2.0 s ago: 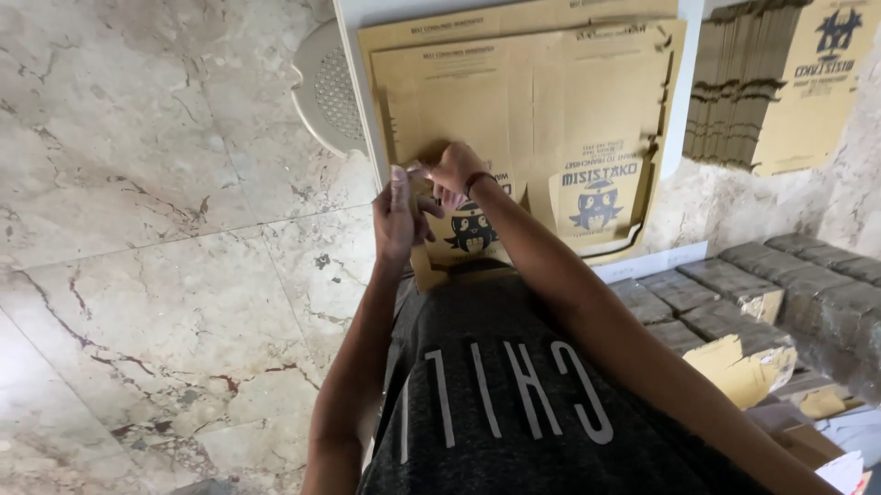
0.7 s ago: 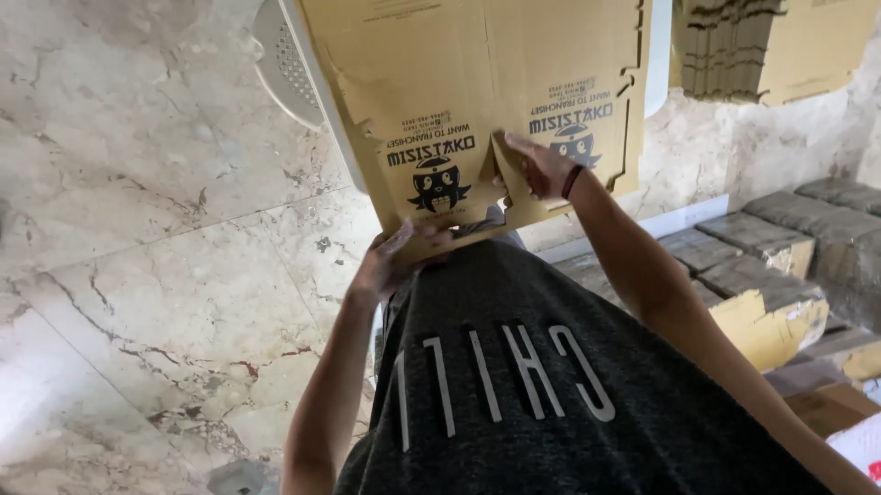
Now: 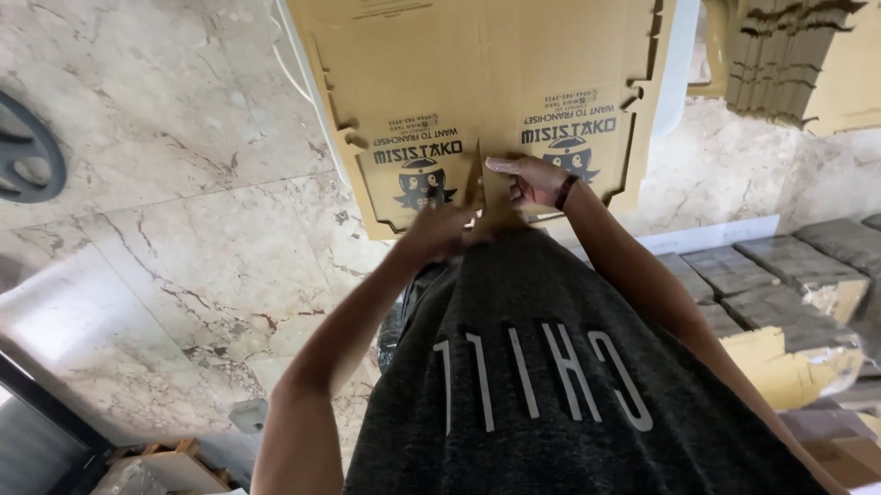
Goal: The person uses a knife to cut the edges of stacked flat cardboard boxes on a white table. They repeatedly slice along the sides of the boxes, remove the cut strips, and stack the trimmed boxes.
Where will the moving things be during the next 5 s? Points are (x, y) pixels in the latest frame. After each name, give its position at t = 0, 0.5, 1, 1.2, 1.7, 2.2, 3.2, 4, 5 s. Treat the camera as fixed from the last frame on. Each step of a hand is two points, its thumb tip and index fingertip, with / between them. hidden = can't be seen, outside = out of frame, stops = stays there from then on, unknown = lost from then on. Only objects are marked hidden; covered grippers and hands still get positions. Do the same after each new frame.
printed flat cardboard box sheets: (482, 96) (475, 112) (475, 113) (471, 107) (484, 91) (484, 92) (481, 90) (483, 94) (479, 87)
left hand: (489, 238)/(467, 233) (464, 249)/(474, 236) (462, 255)/(474, 243) (463, 263)/(471, 252) (444, 245)/(445, 235) (465, 119)/(427, 67) (434, 131)/(429, 49) (506, 111)/(512, 128) (495, 91)/(519, 117)
right hand: (487, 159)/(495, 179) (497, 148)/(491, 150) (509, 152)/(501, 165) (467, 157)/(461, 165) (482, 138)/(468, 157) (483, 130)/(476, 160) (488, 137)/(481, 170) (506, 119)/(533, 143) (492, 90)/(499, 97)

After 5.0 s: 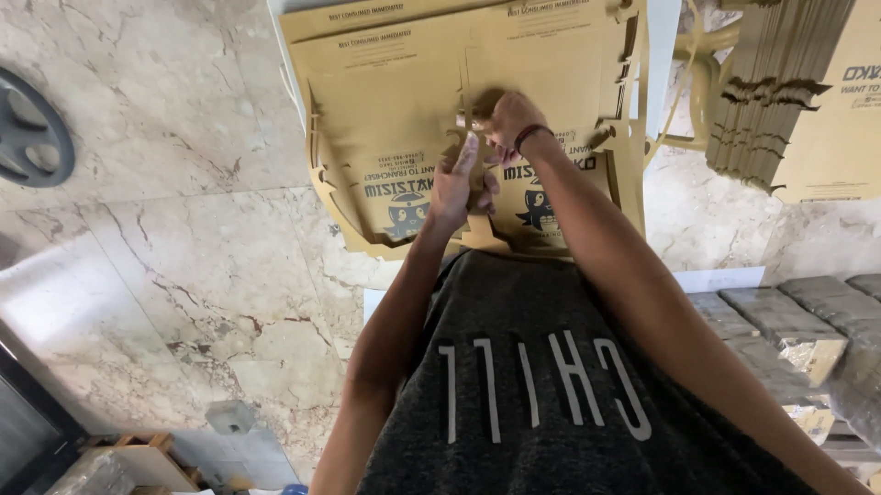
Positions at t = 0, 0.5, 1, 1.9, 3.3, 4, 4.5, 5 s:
printed flat cardboard box sheets: (465, 127) (467, 122) (467, 129) (475, 144) (443, 215) (428, 208) (446, 178) (472, 159)
thin cardboard offcut strip: hidden hidden hidden hidden hidden (625, 260) (645, 339) (653, 327)
left hand: (475, 135)/(497, 160) (475, 139)/(499, 177) (501, 135)/(491, 142) (468, 165)/(453, 180) (345, 226)/(345, 181) (378, 272)/(363, 249) (422, 255)/(415, 248) (501, 286)/(498, 279)
right hand: (481, 128)/(487, 135) (482, 110)/(487, 120) (474, 128)/(502, 146) (612, 286)/(596, 303) (520, 254)/(522, 250) (639, 241)/(613, 239) (643, 357)/(656, 361) (665, 339)/(646, 345)

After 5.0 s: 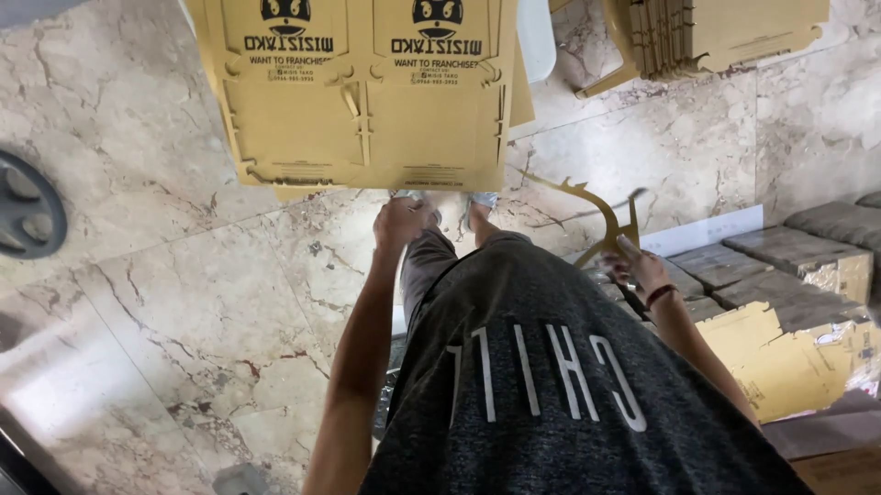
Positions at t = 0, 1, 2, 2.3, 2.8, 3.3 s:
printed flat cardboard box sheets: (365, 69) (350, 55) (375, 44) (375, 33) (372, 43) (363, 36)
thin cardboard offcut strip: (606, 227) (490, 221) (558, 242) (571, 233) (522, 292) (538, 250)
left hand: (430, 205)/(429, 201) (468, 153)/(466, 152) (483, 117)/(496, 147) (490, 146)/(490, 153) (499, 117)/(509, 147) (492, 109)/(489, 120)
right hand: (619, 234)/(606, 251) (474, 202)/(466, 241) (508, 237)/(508, 256) (534, 228)/(526, 240) (501, 306)/(497, 311) (516, 266)/(515, 267)

